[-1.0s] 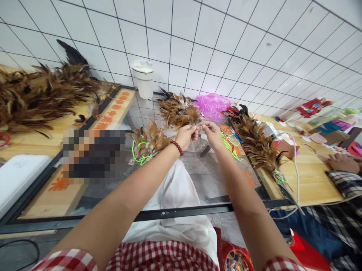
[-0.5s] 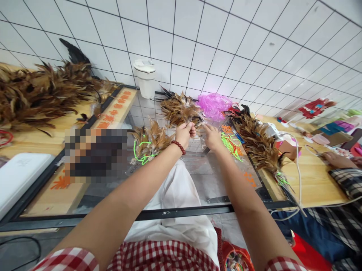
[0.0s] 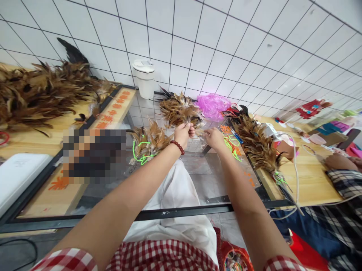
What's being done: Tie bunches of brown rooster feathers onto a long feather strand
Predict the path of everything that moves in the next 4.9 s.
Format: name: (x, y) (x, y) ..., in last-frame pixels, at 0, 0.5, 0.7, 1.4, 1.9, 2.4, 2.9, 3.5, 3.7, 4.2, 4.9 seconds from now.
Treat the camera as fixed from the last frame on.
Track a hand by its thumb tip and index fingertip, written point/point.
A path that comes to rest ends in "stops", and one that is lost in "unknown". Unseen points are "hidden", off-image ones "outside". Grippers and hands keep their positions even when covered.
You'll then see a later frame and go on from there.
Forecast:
single brown feather: (201, 132) (207, 125) (201, 125) hidden hidden hidden hidden hidden hidden hidden hidden
left hand: (190, 124)/(193, 126) (196, 125)/(196, 128) (198, 127)/(199, 130) (202, 130)/(201, 134) (193, 124)/(194, 127) (200, 128)/(202, 130) (202, 131)/(203, 134) (201, 129)/(202, 130) (200, 127)/(201, 129) (190, 122)/(192, 126) (190, 122)/(192, 125)
right hand: (206, 134)/(205, 133) (204, 126)/(206, 130) (201, 128)/(202, 129) (203, 125)/(203, 129) (203, 136)/(206, 139) (200, 126)/(201, 129) (204, 127)/(202, 130) (197, 137)/(200, 123) (197, 134)/(201, 119) (206, 126)/(201, 122) (205, 132)/(204, 130)

